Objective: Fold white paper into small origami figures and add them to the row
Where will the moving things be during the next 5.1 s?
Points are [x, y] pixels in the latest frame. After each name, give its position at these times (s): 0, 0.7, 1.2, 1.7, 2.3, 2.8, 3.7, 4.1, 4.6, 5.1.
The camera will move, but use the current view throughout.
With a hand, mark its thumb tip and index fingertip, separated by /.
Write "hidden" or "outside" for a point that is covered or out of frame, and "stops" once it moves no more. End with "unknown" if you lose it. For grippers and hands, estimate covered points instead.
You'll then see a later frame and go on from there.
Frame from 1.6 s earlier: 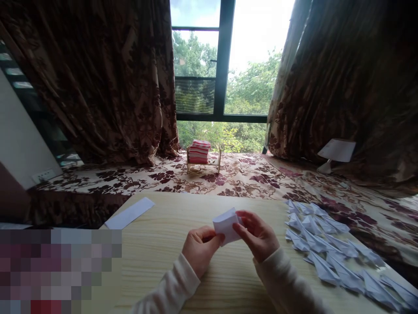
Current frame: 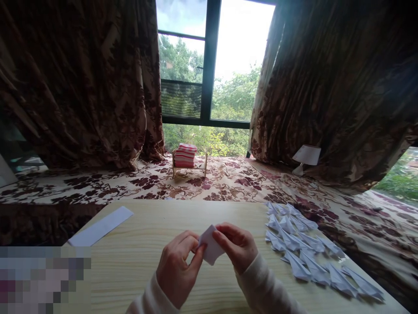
white folded paper: [211, 244] [213, 245] [215, 244] [210, 255] [215, 264] [208, 227] [209, 230] [206, 235] [211, 246] [210, 248]
left hand: [202, 244]/[202, 258] [203, 245]/[203, 259] [205, 246]/[203, 226] [206, 261]/[206, 261] [199, 265]/[195, 277] [201, 238]/[201, 250] [205, 239]/[205, 249] [206, 242]/[210, 240] [207, 242]/[212, 250] [205, 243]/[212, 246]
right hand: [214, 232]/[211, 232] [217, 232]/[214, 237] [220, 229]/[218, 235] [215, 241]/[213, 242] [215, 242]/[214, 246] [204, 240]/[202, 242] [215, 236]/[217, 243] [215, 241]/[220, 249] [217, 242]/[209, 239] [221, 244]/[208, 241]

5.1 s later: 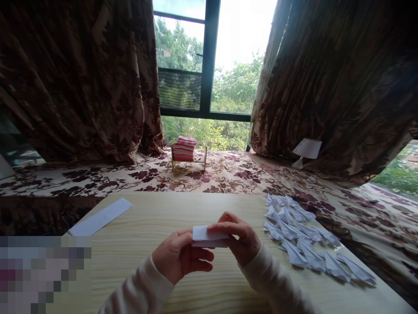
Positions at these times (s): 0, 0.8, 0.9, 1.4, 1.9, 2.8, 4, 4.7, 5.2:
left hand: [203, 232]/[211, 235] [198, 223]/[208, 226] [200, 225]/[208, 228] [203, 227]/[209, 233] [204, 226]/[210, 228] [210, 234]/[205, 246] [207, 230]/[210, 235] [210, 234]/[207, 253] [210, 234]/[212, 245]
right hand: [219, 233]/[207, 230] [219, 235]/[202, 231] [219, 233]/[202, 232] [218, 233]/[204, 236] [214, 219]/[212, 231] [209, 231]/[213, 238] [226, 204]/[224, 216] [215, 218]/[214, 232] [222, 217]/[218, 227]

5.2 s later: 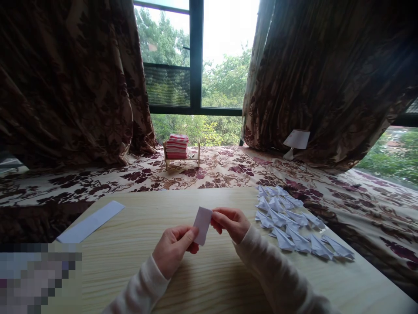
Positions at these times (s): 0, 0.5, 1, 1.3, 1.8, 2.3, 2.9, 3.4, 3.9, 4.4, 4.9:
white folded paper: [202, 226] [202, 228] [205, 231] [201, 226] [196, 222] [196, 223] [201, 216] [199, 212] [203, 211] [200, 239] [205, 227]
left hand: [200, 229]/[203, 240] [202, 228]/[202, 245] [203, 234]/[201, 251] [193, 225]/[191, 239] [198, 232]/[196, 215] [197, 232]/[195, 215] [190, 223]/[183, 212] [189, 220]/[189, 224] [189, 219]/[187, 228] [200, 231]/[205, 226] [202, 236]/[208, 240]
right hand: [211, 212]/[209, 222] [208, 215]/[209, 225] [202, 215]/[210, 230] [207, 212]/[208, 227] [207, 219]/[203, 205] [206, 221]/[202, 213] [210, 212]/[210, 214] [218, 205]/[217, 207] [223, 200]/[223, 202] [214, 209]/[216, 210] [215, 206]/[218, 208]

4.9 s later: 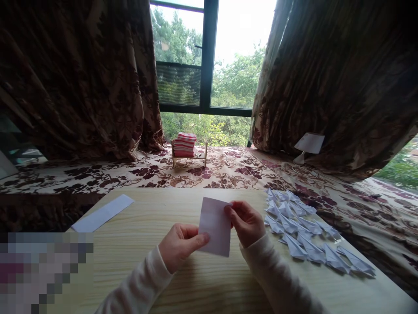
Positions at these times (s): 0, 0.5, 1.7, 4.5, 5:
white folded paper: [215, 227] [215, 227] [202, 278] [196, 277] [200, 284]
left hand: [213, 235]/[218, 240] [211, 233]/[203, 244] [194, 273]/[200, 266] [191, 287]/[200, 276] [193, 276]/[202, 268]
right hand: [225, 206]/[228, 208] [226, 210]/[224, 208] [214, 262]/[214, 264] unknown

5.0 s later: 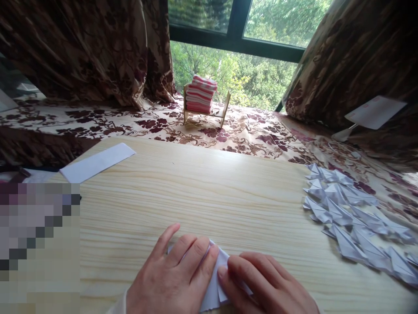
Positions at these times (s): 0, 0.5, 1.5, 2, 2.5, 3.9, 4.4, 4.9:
white folded paper: [216, 275] [221, 280] [225, 311] outside outside outside outside outside
left hand: [208, 269]/[220, 253] [214, 284]/[223, 260] unknown
right hand: [231, 279]/[220, 275] [244, 293]/[227, 285] outside/[259, 291] [229, 276]/[227, 267] outside/[215, 312] outside [220, 273]/[213, 284] [223, 312]/[210, 298]

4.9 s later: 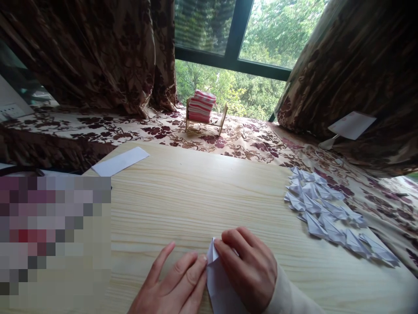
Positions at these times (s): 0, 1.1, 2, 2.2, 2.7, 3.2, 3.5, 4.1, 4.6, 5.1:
white folded paper: [220, 281] [219, 282] [222, 276] [227, 275] [230, 283] [224, 283] [221, 268] [233, 185] [231, 157] [237, 168]
left hand: [198, 287]/[214, 273] [215, 306]/[212, 267] [218, 290]/[218, 268] [216, 290]/[219, 268] [215, 266]/[229, 250] [220, 239]/[222, 237] [210, 242]/[215, 239] unknown
right hand: [223, 248]/[214, 246] [217, 256]/[209, 257] [227, 250]/[215, 244] [246, 262]/[229, 248] [236, 257]/[224, 245] [233, 254]/[227, 247] [232, 251]/[226, 250] [239, 185]/[232, 186] [276, 152]/[252, 163] [244, 181]/[237, 192]

